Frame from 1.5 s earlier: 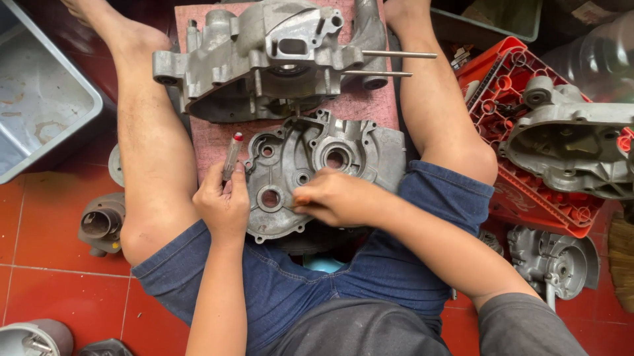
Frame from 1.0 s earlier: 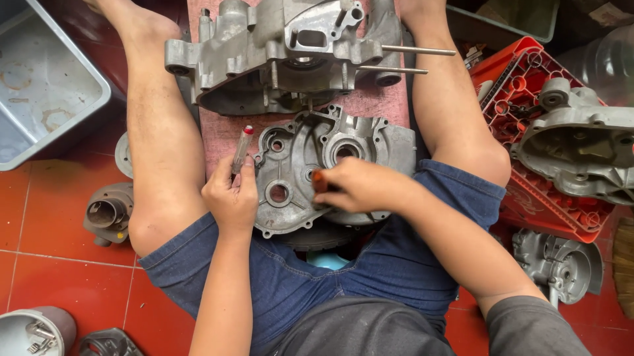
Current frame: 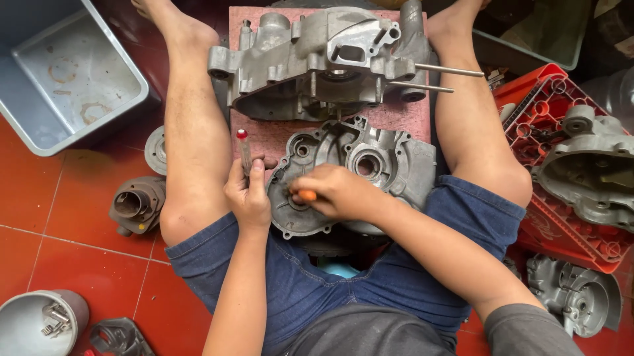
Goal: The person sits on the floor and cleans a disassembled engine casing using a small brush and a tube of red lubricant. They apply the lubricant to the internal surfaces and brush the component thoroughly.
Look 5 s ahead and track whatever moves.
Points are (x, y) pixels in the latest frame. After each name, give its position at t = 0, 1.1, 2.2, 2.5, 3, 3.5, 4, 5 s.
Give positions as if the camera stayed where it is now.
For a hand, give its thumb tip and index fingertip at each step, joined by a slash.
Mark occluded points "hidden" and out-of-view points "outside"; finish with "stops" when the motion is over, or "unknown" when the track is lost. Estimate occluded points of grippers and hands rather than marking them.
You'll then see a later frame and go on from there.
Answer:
small metal tube with red tip: (245, 154) (367, 172) (389, 103) (392, 106) (383, 102) (384, 110) (380, 111) (368, 138)
orange-handled paintbrush: (303, 195) (417, 171) (425, 152) stops
left hand: (257, 160)/(266, 159) (365, 190)/(360, 180) (360, 126)/(361, 121) (358, 129)/(363, 121) (361, 119)/(355, 109) (365, 117)/(354, 113) (361, 120)/(350, 116) (349, 151)/(356, 141)
right hand: (299, 199)/(295, 194) (414, 174)/(427, 161) (377, 110)/(384, 97) (381, 112)/(389, 90) (381, 106)/(382, 89) (371, 114)/(385, 99) (378, 113)/(375, 98) (360, 145)/(367, 121)

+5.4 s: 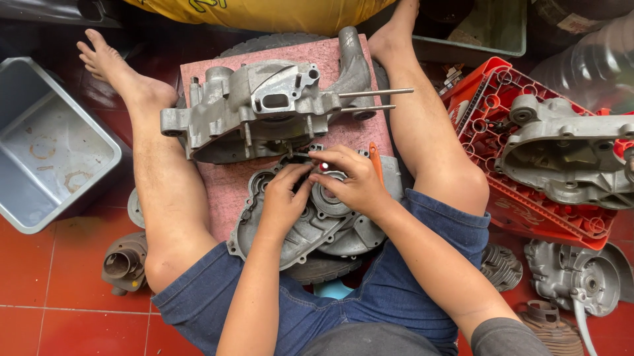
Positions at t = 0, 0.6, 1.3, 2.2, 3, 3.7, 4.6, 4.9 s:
small metal tube with red tip: (320, 168) (322, 166) (325, 170) (325, 168) (323, 163) (326, 167) (320, 167) (279, 155)
left hand: (314, 176)/(314, 168) (308, 175)/(313, 171) (312, 179)/(312, 172) (317, 175)/(311, 173) (311, 174)/(314, 169) (316, 177)/(316, 169) (314, 179)/(315, 169) (276, 171)/(279, 161)
right hand: (311, 174)/(311, 155) (314, 177)/(310, 156) (309, 183)/(313, 169) (307, 179)/(315, 163) (315, 171)/(315, 151) (314, 171)/(316, 156) (312, 174)/(312, 156) (275, 163)/(272, 138)

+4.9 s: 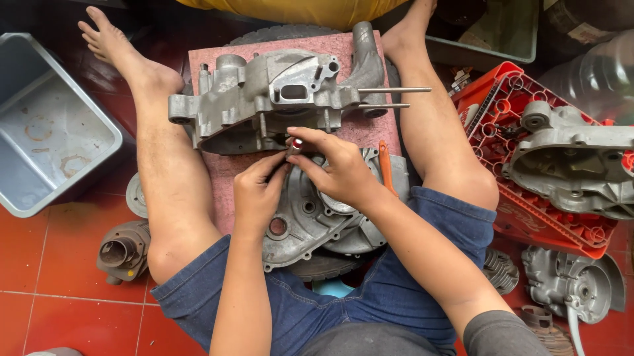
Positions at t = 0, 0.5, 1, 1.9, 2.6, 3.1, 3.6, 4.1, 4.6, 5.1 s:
small metal tube with red tip: (294, 147) (289, 142) (282, 142) stops
right hand: (289, 156)/(289, 130) (280, 151)/(280, 128) (279, 143)/(270, 125) (282, 155)/(288, 141) (279, 156)/(275, 124) (277, 158)/(282, 140) (278, 155)/(278, 130) (280, 153)/(280, 134) (278, 153)/(282, 137) (278, 157)/(277, 139)

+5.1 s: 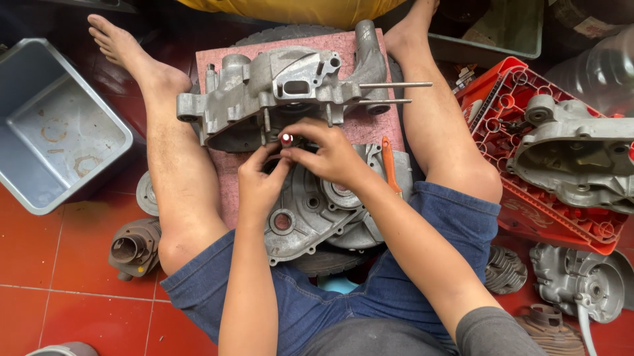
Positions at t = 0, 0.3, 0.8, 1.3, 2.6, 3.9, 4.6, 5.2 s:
small metal tube with red tip: (286, 141) (275, 152) (261, 174) (261, 185) (253, 183) (255, 186) (245, 224) (232, 241)
left hand: (292, 157)/(289, 145) (277, 171)/(281, 159) (263, 191)/(267, 180) (265, 194)/(265, 182) (268, 191)/(263, 180) (262, 192)/(261, 182) (252, 237)/(251, 224) (249, 240)/(244, 232)
right hand: (282, 153)/(281, 135) (271, 163)/(269, 144) (257, 183)/(253, 166) (255, 192)/(250, 176) (253, 191)/(247, 169) (258, 191)/(241, 174) (244, 235)/(233, 216) (236, 246)/(213, 232)

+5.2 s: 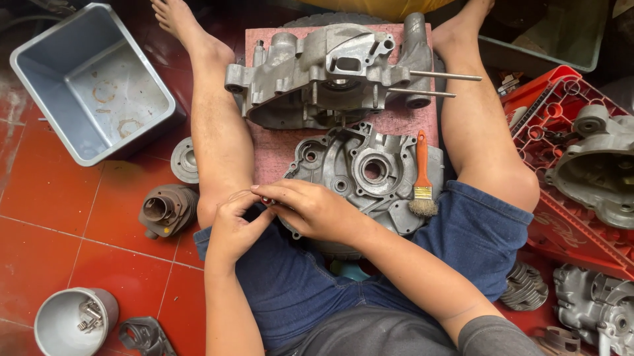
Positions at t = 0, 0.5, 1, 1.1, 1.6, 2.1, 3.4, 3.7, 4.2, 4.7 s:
left hand: (277, 209)/(274, 199) (274, 207)/(274, 200) (277, 206)/(276, 200) (278, 207)/(275, 198) (282, 210)/(274, 197) (284, 213)/(279, 200) (292, 233)/(297, 226) (292, 240)/(295, 227) (295, 240)/(300, 237) (296, 238)/(301, 232)
right hand: (270, 207)/(252, 188) (266, 208)/(252, 197) (271, 205)/(249, 203) (265, 211)/(250, 195) (267, 213)/(261, 190) (268, 214)/(262, 200) (293, 234)/(276, 228) (304, 240)/(284, 242) (293, 242)/(283, 246) (297, 242)/(284, 249)

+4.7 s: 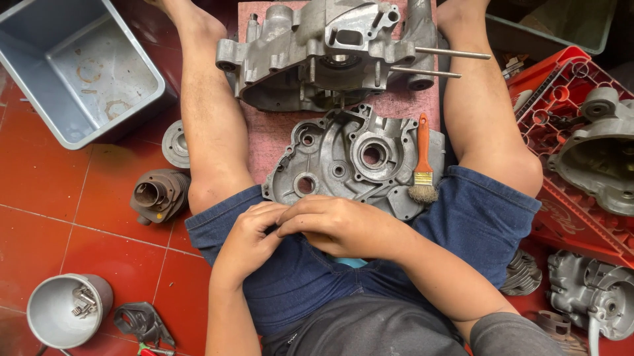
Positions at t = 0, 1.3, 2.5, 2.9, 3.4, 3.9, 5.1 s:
small metal tube with red tip: hidden (300, 217) hidden (304, 215) (301, 211) hidden (344, 205)
left hand: (293, 225)/(298, 220) (302, 224)/(300, 214) (298, 221)/(303, 209) (303, 221)/(301, 210) (302, 218)/(300, 209) (308, 215)/(309, 206) (344, 217)/(342, 206)
right hand: (294, 231)/(280, 237) (285, 232)/(288, 212) (293, 220)/(293, 217) (288, 227)/(293, 206) (293, 221)/(300, 207) (301, 215)/(296, 207) (330, 217)/(333, 196)

